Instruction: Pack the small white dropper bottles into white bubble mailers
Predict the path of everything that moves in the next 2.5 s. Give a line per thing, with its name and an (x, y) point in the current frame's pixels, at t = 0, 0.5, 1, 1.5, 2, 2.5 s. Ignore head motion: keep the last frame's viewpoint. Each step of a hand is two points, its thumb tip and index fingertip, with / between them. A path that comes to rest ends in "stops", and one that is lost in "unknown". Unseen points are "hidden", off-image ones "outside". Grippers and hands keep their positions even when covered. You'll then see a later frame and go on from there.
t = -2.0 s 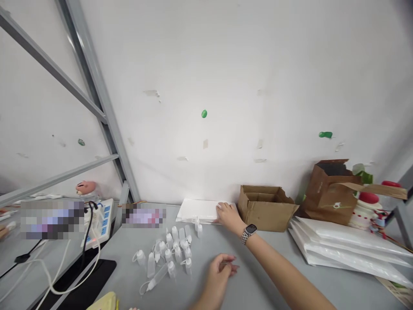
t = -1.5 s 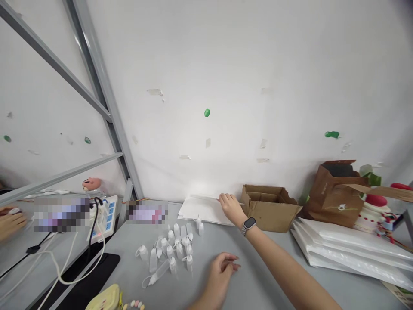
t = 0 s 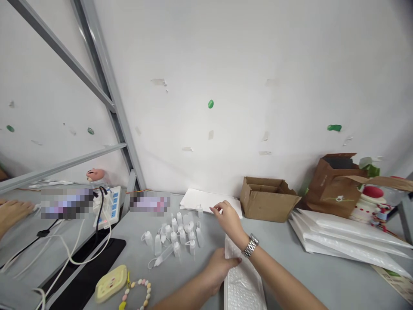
white bubble mailer: (244, 280) (244, 280) (237, 274) (231, 274) (234, 274) (235, 278)
small white dropper bottle: (199, 235) (199, 232) (243, 224) hidden hidden hidden
left hand: (246, 260)/(246, 253) (245, 268)/(245, 245) (242, 251)/(238, 246) (232, 235)/(235, 245) (231, 235)/(235, 245) (228, 234)/(234, 245)
right hand: (213, 208)/(212, 211) (200, 234)/(201, 230) (245, 221)/(244, 207) (246, 232)/(240, 233) unknown

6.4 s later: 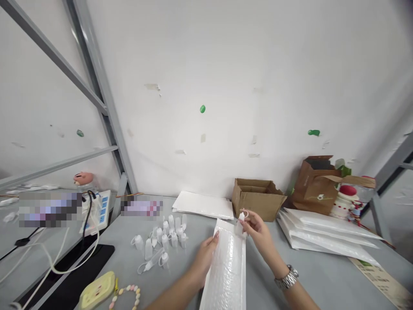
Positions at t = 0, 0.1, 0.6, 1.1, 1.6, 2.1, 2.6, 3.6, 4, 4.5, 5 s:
white bubble mailer: (226, 270) (228, 269) (227, 271) (231, 268) (232, 277) (372, 220) (337, 219) (328, 214) stops
white bubble mailer: (203, 204) (203, 204) (203, 204) (203, 204) (203, 204) (203, 204) (203, 204) (202, 201) (213, 171) (233, 256) hidden
left hand: (220, 233)/(227, 238) (223, 234)/(230, 239) (224, 237)/(230, 242) (228, 239)/(230, 239) (224, 234)/(224, 246) (226, 237)/(229, 238) (222, 239)/(224, 240) (228, 243)/(228, 246) (228, 241)/(227, 243) (213, 225)/(223, 230) unknown
right hand: (241, 219)/(241, 212) (243, 220)/(244, 210) (225, 235)/(225, 248) (235, 233)/(236, 245) (234, 241)/(229, 242) outside (307, 216)/(302, 213) (213, 207)/(213, 208) (227, 180)/(227, 186) (250, 245)/(262, 263) (190, 235)/(192, 230)

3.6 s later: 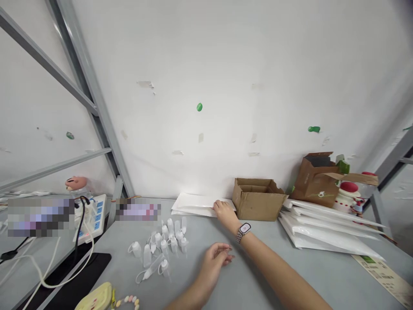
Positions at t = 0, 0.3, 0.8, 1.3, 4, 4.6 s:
white bubble mailer: (201, 202) (212, 171) (236, 262) hidden (227, 280) (227, 287)
small white dropper bottle: hidden hidden hidden hidden (208, 221) (233, 237)
left hand: (230, 246)/(230, 249) (230, 245)/(229, 246) (214, 229)/(225, 233) unknown
right hand: (213, 208)/(214, 209) (227, 181)/(227, 187) (253, 248)/(266, 267) (190, 241)/(192, 234) (212, 206)/(209, 213) (233, 224)/(235, 234)

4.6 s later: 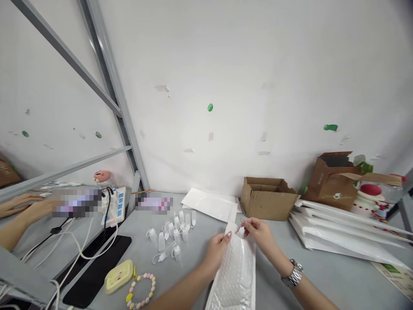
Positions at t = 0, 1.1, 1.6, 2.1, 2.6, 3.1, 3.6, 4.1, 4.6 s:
white bubble mailer: (234, 274) hidden (233, 268) (234, 272) (234, 274) (236, 272) (252, 289) (347, 227) (364, 212)
small white dropper bottle: (185, 235) (184, 234) (235, 216) hidden hidden hidden hidden hidden hidden
right hand: (241, 219)/(243, 229) (181, 225)/(184, 231) (240, 205)/(239, 211) (229, 221)/(232, 229) (209, 211)/(208, 210) (243, 232)/(238, 238) (253, 266)/(245, 268) (382, 227)/(378, 221) (328, 204)/(319, 203)

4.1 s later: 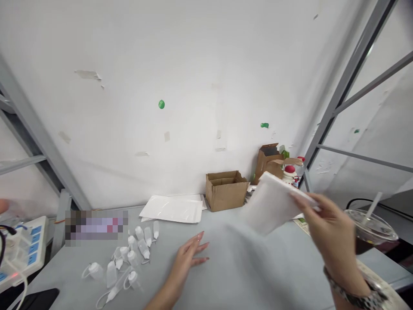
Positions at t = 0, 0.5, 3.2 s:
white bubble mailer: (274, 204) (286, 187) (273, 187)
right hand: (294, 197)/(292, 193) (267, 186)/(262, 186) (131, 263)/(134, 271)

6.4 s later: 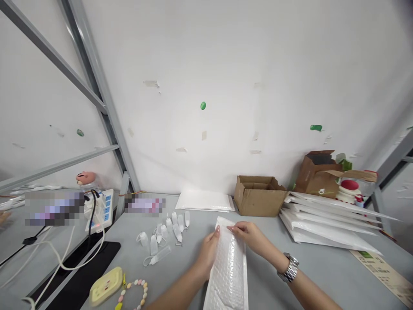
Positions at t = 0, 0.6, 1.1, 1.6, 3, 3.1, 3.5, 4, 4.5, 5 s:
white bubble mailer: (228, 269) (226, 268) (225, 267) (238, 273) (243, 274) (240, 273) (240, 276) outside (356, 259) (360, 269)
small white dropper bottle: hidden (179, 210) (188, 209) (238, 230) hidden hidden hidden hidden hidden hidden
right hand: (229, 226)/(236, 240) (172, 211)/(174, 206) (195, 199)/(191, 201) (240, 221)/(240, 227) (258, 245)/(248, 240) (258, 248)/(247, 242) (246, 248)/(241, 255) outside (329, 285)/(317, 267) (254, 234)/(250, 226)

